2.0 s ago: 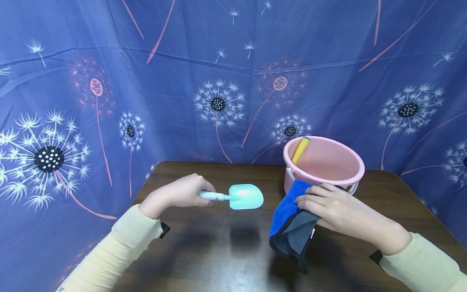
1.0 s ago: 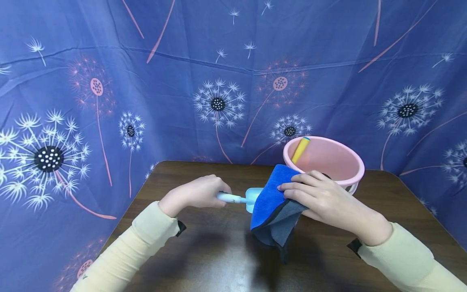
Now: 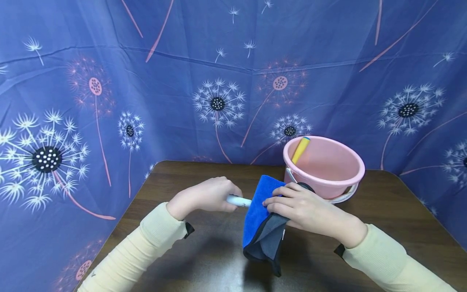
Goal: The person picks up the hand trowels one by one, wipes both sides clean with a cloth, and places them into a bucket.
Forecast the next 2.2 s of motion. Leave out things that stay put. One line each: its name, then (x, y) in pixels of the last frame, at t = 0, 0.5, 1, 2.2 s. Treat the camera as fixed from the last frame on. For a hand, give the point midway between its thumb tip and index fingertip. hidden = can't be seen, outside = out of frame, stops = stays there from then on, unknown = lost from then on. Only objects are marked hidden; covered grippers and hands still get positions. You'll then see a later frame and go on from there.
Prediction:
light blue hand trowel: (246, 203) (249, 204) (250, 205) (238, 177)
blue and dark grey cloth: (266, 221) (269, 223) (275, 224) (283, 233)
left hand: (240, 208) (237, 210) (229, 209) (216, 186)
right hand: (277, 220) (280, 223) (287, 222) (292, 219)

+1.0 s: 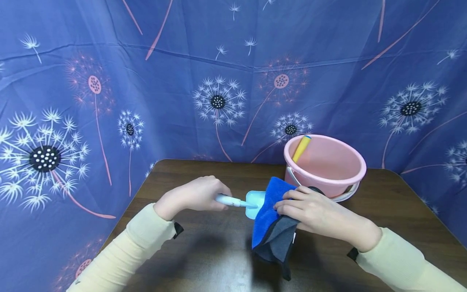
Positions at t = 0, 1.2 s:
light blue hand trowel: (250, 204) (238, 176)
blue and dark grey cloth: (276, 224) (284, 232)
left hand: (230, 208) (216, 186)

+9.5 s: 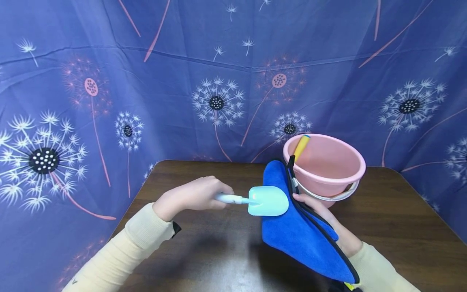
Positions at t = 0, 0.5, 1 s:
light blue hand trowel: (255, 201) (246, 202) (239, 201)
blue and dark grey cloth: (303, 229) (309, 226) (314, 224)
left hand: (229, 206) (220, 207) (212, 205)

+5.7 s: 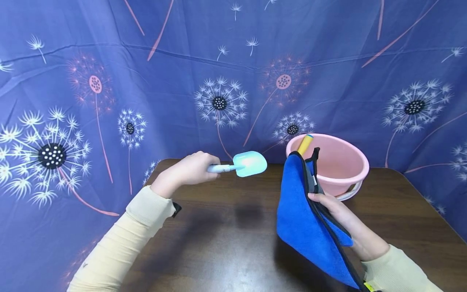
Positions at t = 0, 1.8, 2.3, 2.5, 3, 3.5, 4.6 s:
light blue hand trowel: (240, 165) (321, 152) (318, 165) (316, 168) (312, 169) (309, 167) hidden
blue and dark grey cloth: (310, 223) hidden hidden (229, 188) (258, 219) (319, 233) hidden
left hand: (221, 176) (318, 153) (317, 161) stops

